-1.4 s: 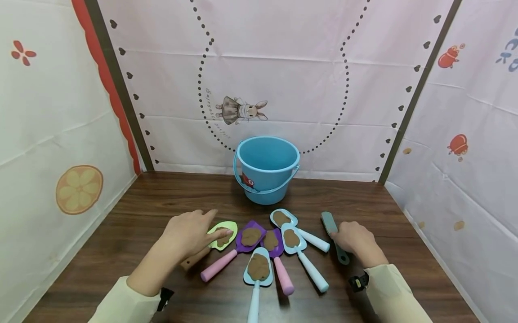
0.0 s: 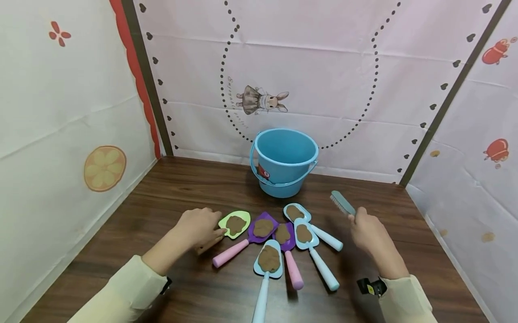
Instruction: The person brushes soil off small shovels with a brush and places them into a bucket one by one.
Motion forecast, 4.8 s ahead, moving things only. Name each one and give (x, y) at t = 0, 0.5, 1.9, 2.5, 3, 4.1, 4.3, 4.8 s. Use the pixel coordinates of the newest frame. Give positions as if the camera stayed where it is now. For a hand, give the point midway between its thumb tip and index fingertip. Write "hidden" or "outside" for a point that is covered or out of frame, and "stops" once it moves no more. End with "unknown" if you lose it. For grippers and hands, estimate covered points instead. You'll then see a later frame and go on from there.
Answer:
grey-green cleaning brush: (348, 208) (331, 201) (280, 197) (275, 195) (289, 188) (297, 185) (280, 199) (302, 185)
green shovel with wooden handle: (224, 231) (226, 229) (250, 192) (256, 173) (258, 183) (260, 188) (257, 183) (260, 191)
left hand: (213, 224) (209, 236) (234, 200) (244, 194) (249, 197) (246, 199) stops
right hand: (343, 214) (325, 208) (278, 206) (273, 206) (290, 197) (293, 200) (280, 209) (300, 198)

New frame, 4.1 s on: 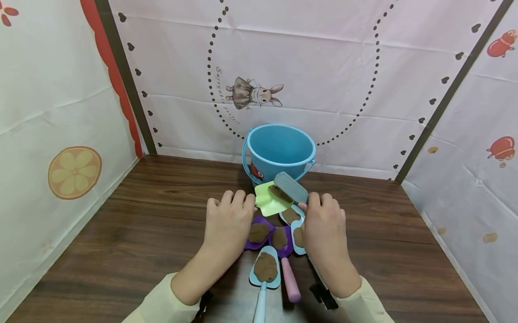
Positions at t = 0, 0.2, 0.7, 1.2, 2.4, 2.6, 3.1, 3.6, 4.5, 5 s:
grey-green cleaning brush: (299, 193) (280, 209) (304, 192) (286, 202) (288, 201) (310, 189) (314, 187) (306, 189) (301, 192) (280, 205)
green shovel with wooden handle: (260, 201) (256, 196) (261, 205) (261, 204) (262, 204) (260, 202) (258, 200) (254, 197) (263, 210) (264, 212)
left hand: (241, 206) (235, 205) (239, 206) (245, 207) (245, 207) (244, 205) (242, 205) (244, 203) (253, 213) (253, 213)
right hand: (293, 206) (278, 217) (300, 204) (284, 212) (283, 212) (303, 202) (307, 200) (298, 202) (292, 203) (276, 215)

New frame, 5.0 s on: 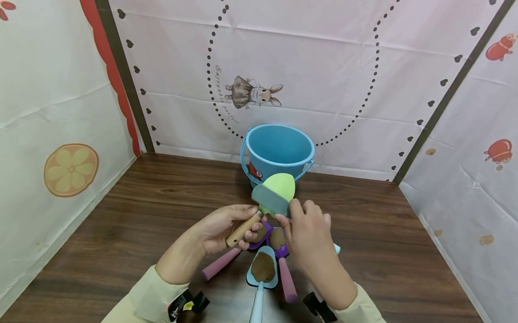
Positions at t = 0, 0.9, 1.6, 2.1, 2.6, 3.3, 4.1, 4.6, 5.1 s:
grey-green cleaning brush: (278, 205) (304, 189) (305, 190) (282, 206) (318, 185) (322, 184) (319, 184) stops
green shovel with wooden handle: (262, 212) (262, 210) (262, 210) (263, 211) (262, 210) (261, 200) (268, 155) stops
left hand: (251, 212) (251, 212) (251, 214) (251, 212) (251, 213) (249, 204) (247, 149) (253, 159) (257, 157)
right hand: (275, 214) (296, 201) (297, 202) (279, 218) (311, 198) (313, 196) (312, 198) stops

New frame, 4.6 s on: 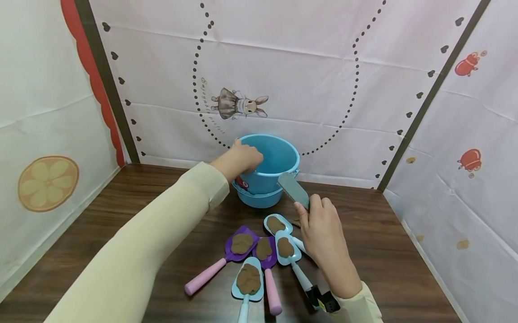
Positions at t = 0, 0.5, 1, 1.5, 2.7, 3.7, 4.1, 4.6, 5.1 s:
grey-green cleaning brush: (299, 195) (300, 194) (300, 194) (299, 193) (297, 196) (286, 201) (273, 210) (271, 210) (287, 201)
purple shovel with pink handle: (226, 258) (226, 258) (226, 258) (226, 258) (226, 258) (227, 207) (241, 208) stops
left hand: (240, 168) (244, 167) (251, 158) (224, 199) (212, 262) (212, 210) (224, 209) (228, 210) (229, 212)
right hand: (291, 207) (293, 207) (293, 207) (292, 207) (290, 210) (280, 214) (267, 222) (266, 220) (281, 214)

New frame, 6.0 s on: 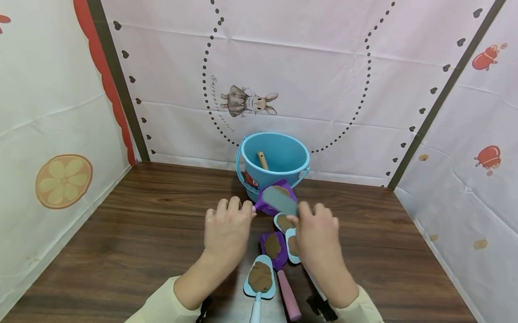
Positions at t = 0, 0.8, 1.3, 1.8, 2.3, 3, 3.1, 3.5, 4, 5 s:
grey-green cleaning brush: (288, 206) (286, 207) (310, 196) (299, 202) (282, 212) (317, 194) (317, 195) (319, 192) (311, 194) (308, 193)
purple shovel with pink handle: (257, 207) (257, 210) (257, 209) (258, 209) (259, 211) (261, 211) (261, 211) (268, 213) (263, 211) (268, 217)
left hand: (242, 211) (243, 214) (241, 213) (243, 213) (245, 214) (246, 212) (246, 212) (253, 220) (252, 214) (255, 221)
right hand: (285, 215) (285, 216) (302, 207) (294, 212) (282, 222) (313, 207) (313, 207) (313, 204) (305, 208) (301, 206)

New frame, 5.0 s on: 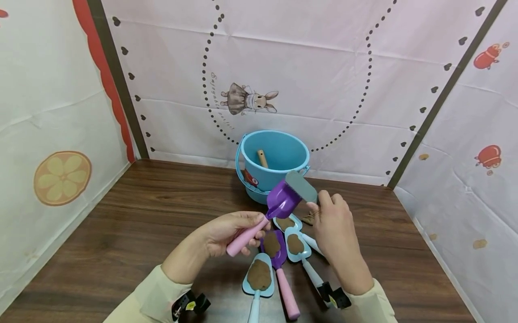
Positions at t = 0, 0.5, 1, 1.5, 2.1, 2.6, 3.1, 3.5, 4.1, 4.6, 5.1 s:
grey-green cleaning brush: (308, 192) (297, 196) (276, 213) (302, 195) (309, 191) (308, 191) (299, 196) (319, 187) (322, 187) stops
purple shovel with pink handle: (268, 216) (267, 217) (264, 215) (264, 213) (265, 215) (266, 216) (265, 216) (266, 216) (266, 213) (269, 168) (264, 156)
left hand: (255, 220) (254, 220) (253, 216) (251, 216) (252, 218) (253, 219) (253, 219) (253, 220) (253, 215) (252, 175) (249, 158)
right hand: (301, 205) (292, 209) (276, 219) (294, 208) (301, 204) (300, 205) (294, 207) (314, 199) (315, 199) unknown

